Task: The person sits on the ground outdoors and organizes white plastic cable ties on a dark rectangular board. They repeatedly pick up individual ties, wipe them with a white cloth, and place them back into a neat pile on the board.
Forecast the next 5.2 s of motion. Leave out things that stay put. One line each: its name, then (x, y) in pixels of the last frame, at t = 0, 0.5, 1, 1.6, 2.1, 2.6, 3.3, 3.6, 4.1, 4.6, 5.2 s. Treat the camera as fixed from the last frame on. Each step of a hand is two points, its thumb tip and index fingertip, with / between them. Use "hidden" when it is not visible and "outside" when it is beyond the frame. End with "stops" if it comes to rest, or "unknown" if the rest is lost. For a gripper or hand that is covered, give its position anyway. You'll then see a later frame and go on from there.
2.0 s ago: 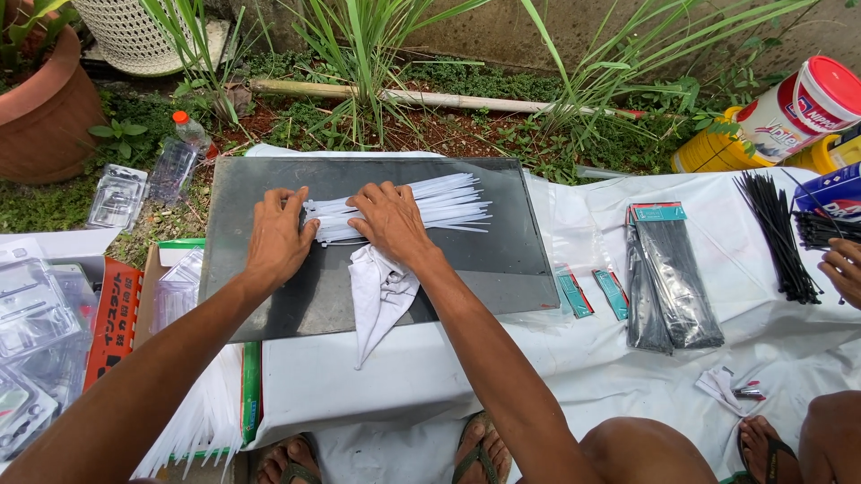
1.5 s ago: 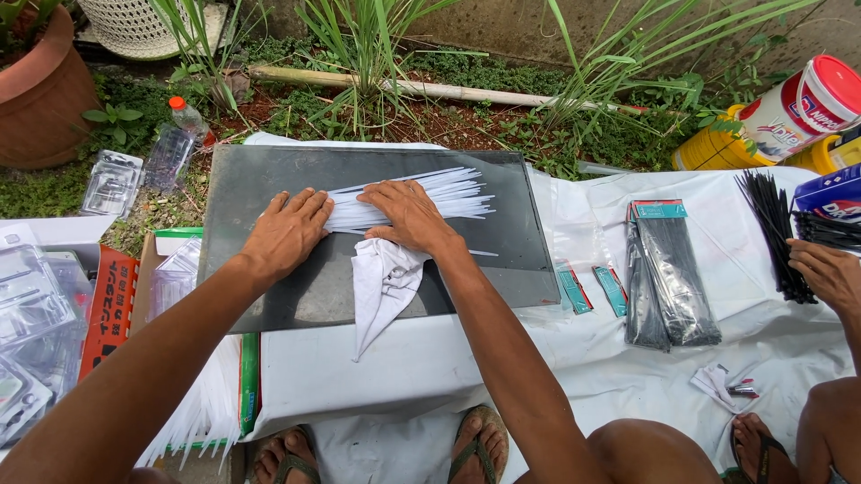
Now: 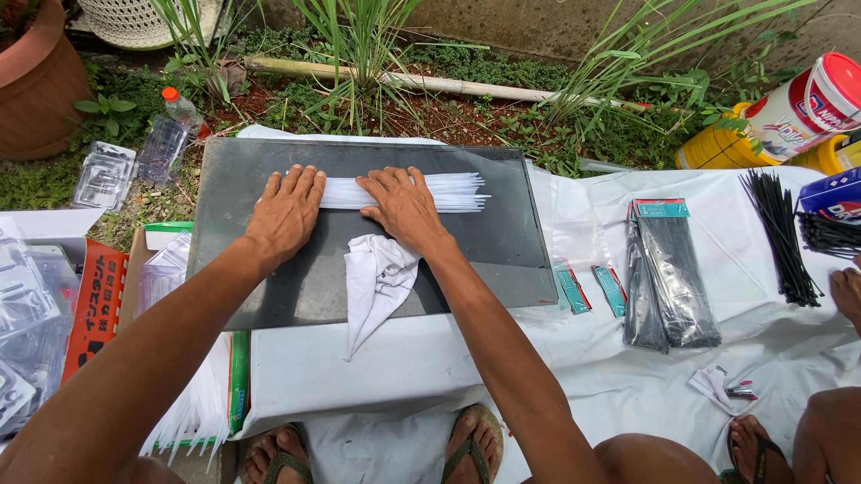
left hand: (309, 213)/(320, 179) (307, 216)/(285, 178) (297, 218)/(284, 185) (309, 233)/(310, 221) (301, 225)/(301, 212) (301, 228)/(304, 214) (305, 230)/(304, 211) (272, 216)/(264, 193) (168, 340)/(159, 363) (166, 375)/(163, 370) (41, 305)/(61, 284)
right hand: (361, 211)/(358, 182) (369, 213)/(355, 194) (342, 223)/(330, 214) (338, 221)/(345, 216) (340, 219)/(344, 215) (339, 225)/(341, 220) (340, 223)/(332, 201) (339, 215)/(328, 178) (343, 256)/(348, 241) (338, 257)/(346, 249) (286, 257)/(286, 235)

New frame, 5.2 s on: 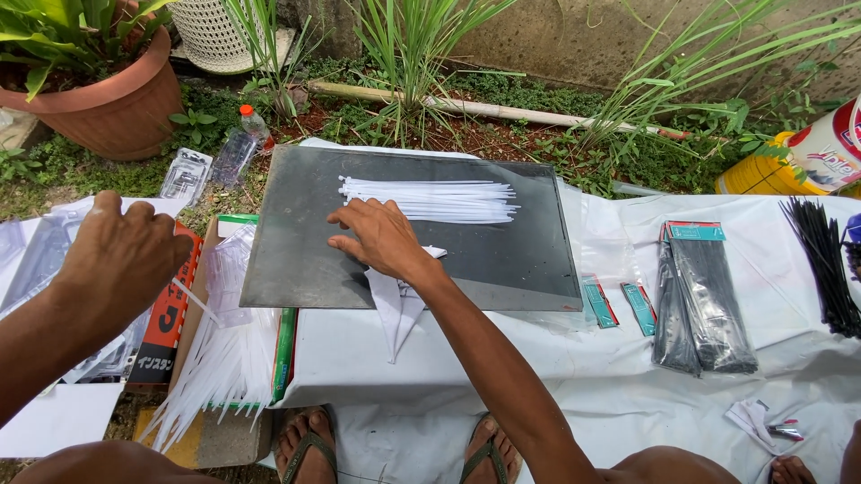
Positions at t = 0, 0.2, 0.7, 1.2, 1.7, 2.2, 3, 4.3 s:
white cloth: (398, 298) (398, 298) (398, 298) (398, 298) (396, 290) (368, 270) (358, 272) (375, 281)
single white cable tie: (199, 301) (281, 252) (376, 188) (405, 203) (402, 214) (386, 150) (405, 204) (427, 240)
left hand: (139, 263)/(154, 248) (225, 226)/(231, 217) (305, 241)/(300, 211) (323, 241)/(328, 248) (319, 247)/(317, 249) (334, 240)/(329, 240) (329, 241)/(326, 236) (340, 240)/(328, 239)
right hand: (331, 241)/(332, 223) (248, 270)/(247, 226) (389, 175)/(379, 181) (422, 189)/(415, 195) (394, 270)/(405, 258) (348, 223)/(343, 213) (334, 240)/(340, 224) (350, 238)/(357, 237)

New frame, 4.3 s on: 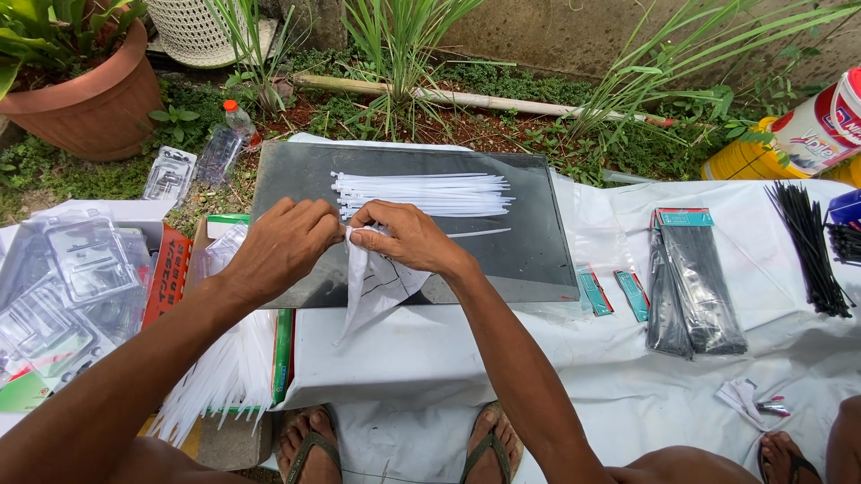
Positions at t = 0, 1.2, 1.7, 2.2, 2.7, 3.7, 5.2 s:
white cloth: (377, 278) (394, 267) (363, 273) (374, 268) (441, 253) (336, 213) (326, 256)
single white cable tie: (428, 235) (406, 219) (413, 231) (412, 229) (361, 215) hidden (406, 227)
left hand: (339, 238)/(327, 237) (311, 219)/(303, 227) (327, 216)/(326, 237) (319, 222)/(306, 238) (281, 233)/(277, 250) (331, 207)/(334, 218) (326, 223)/(316, 241)
right hand: (351, 236)/(357, 234) (381, 219)/(385, 217) (339, 230)/(337, 214) (353, 216)/(358, 215) (430, 201)/(433, 199) (330, 201)/(336, 182) (336, 232)/(343, 229)

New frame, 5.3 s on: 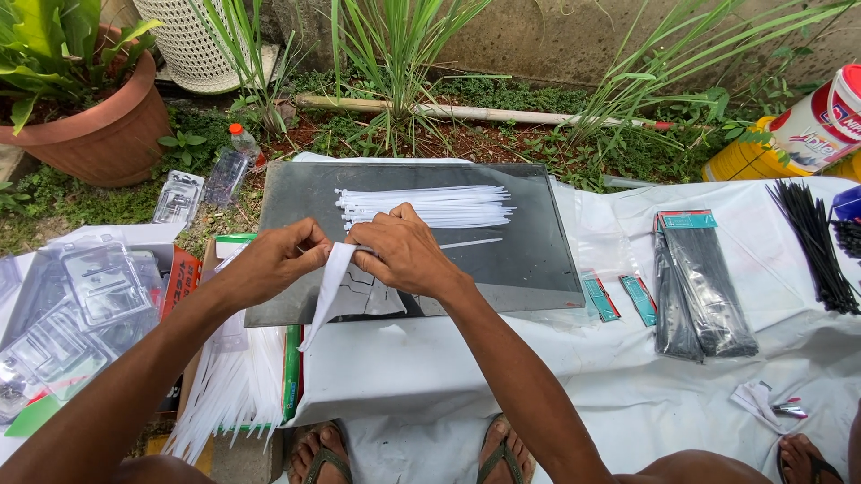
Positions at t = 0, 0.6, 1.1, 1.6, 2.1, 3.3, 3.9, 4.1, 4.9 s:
white cloth: (351, 282) (341, 282) (362, 277) (394, 271) (386, 284) (399, 270) (476, 255) (477, 252) (328, 241)
single white cable tie: (417, 247) (421, 255) (422, 245) (375, 236) (398, 246) (392, 236) (364, 224) (365, 221) (439, 254)
left hand: (331, 251)/(320, 261) (337, 245)/(328, 258) (318, 240)/(313, 254) (282, 240)/(280, 246) (305, 249)/(303, 243) (306, 248)/(301, 242) (269, 232)/(263, 226) (260, 230)/(258, 227) (340, 225)/(335, 233)
right hand: (348, 255)/(356, 253) (340, 255)/(346, 253) (358, 245)/(363, 242) (393, 239)/(398, 242) (372, 251)/(380, 255) (381, 241)/(391, 242) (470, 216)/(471, 224) (476, 213)/(476, 221) (346, 218)/(340, 200)

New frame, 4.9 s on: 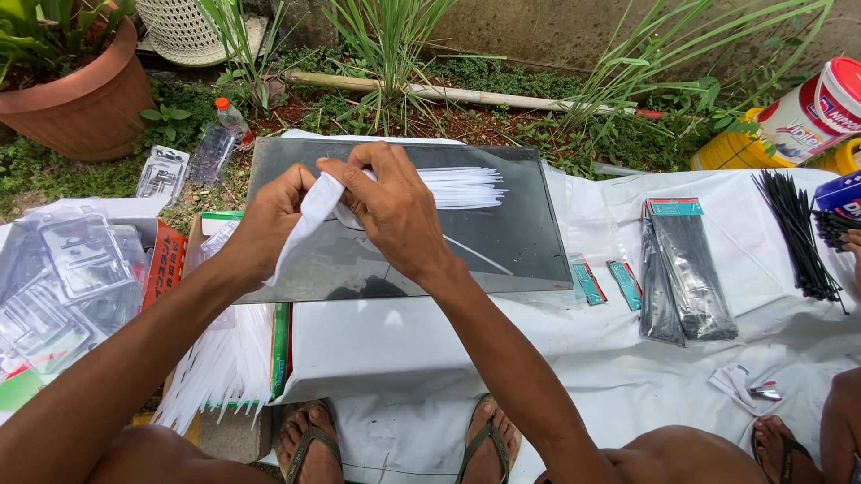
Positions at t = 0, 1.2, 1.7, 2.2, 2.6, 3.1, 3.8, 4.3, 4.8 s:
white cloth: (318, 211) (342, 244) (346, 250) (350, 257) (350, 258) (350, 255) (352, 254) (396, 246) (445, 232)
single white cable tie: (430, 229) (425, 202) (430, 228) (430, 244) (428, 235) (425, 234) (415, 237) (366, 201) (209, 199)
left hand: (330, 198)/(324, 206) (325, 215)/(323, 214) (324, 222)/(321, 216) (329, 232)/(324, 225) (328, 230)/(320, 225) (328, 233)/(324, 227) (329, 227)/(325, 222) (282, 196)/(278, 185) (147, 109)/(129, 96)
right hand: (336, 188)/(329, 170) (346, 217)/(347, 212) (344, 216)/(346, 216) (349, 223)/(352, 229) (351, 221)/(351, 223) (346, 223)/(351, 226) (345, 221)/(350, 227) (389, 209)/(396, 217) (449, 193)/(449, 202)

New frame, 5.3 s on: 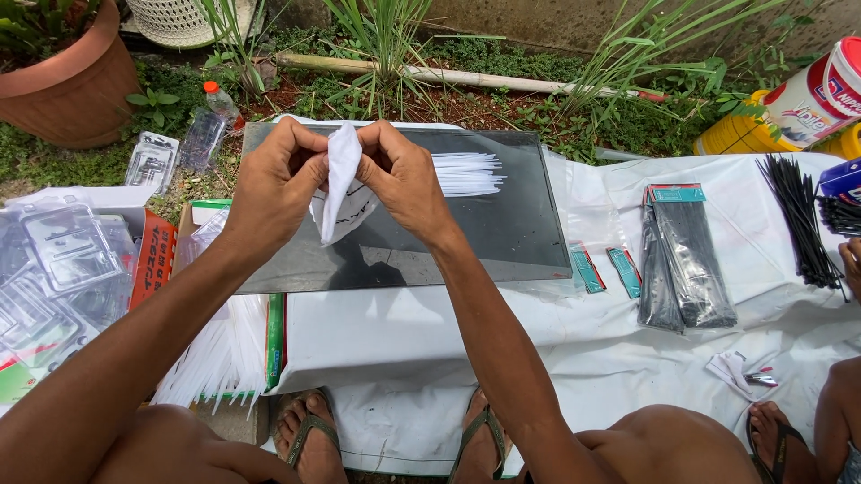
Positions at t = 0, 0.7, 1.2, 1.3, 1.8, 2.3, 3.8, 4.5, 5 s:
white cloth: (342, 188) (355, 191) (373, 197) (363, 197) (354, 189) (349, 211) (351, 214) stops
single white cable tie: (331, 152) (314, 174) (315, 176) (307, 172) (327, 189) (358, 261) (405, 211) (397, 205) (409, 224)
left hand: (329, 154)/(330, 148) (324, 171)/(320, 171) (343, 170)/(338, 171) (333, 158)/(330, 161) (346, 167)/(329, 162) (334, 157)/(340, 146) (324, 194)/(304, 195) (312, 184)/(309, 204) (326, 199)/(318, 208)
right hand: (340, 154)/(344, 153) (356, 156)/(358, 160) (378, 157)/(379, 156) (367, 160)/(363, 156) (358, 159)/(342, 159) (340, 174)/(334, 171) (339, 195)/(341, 196) stops

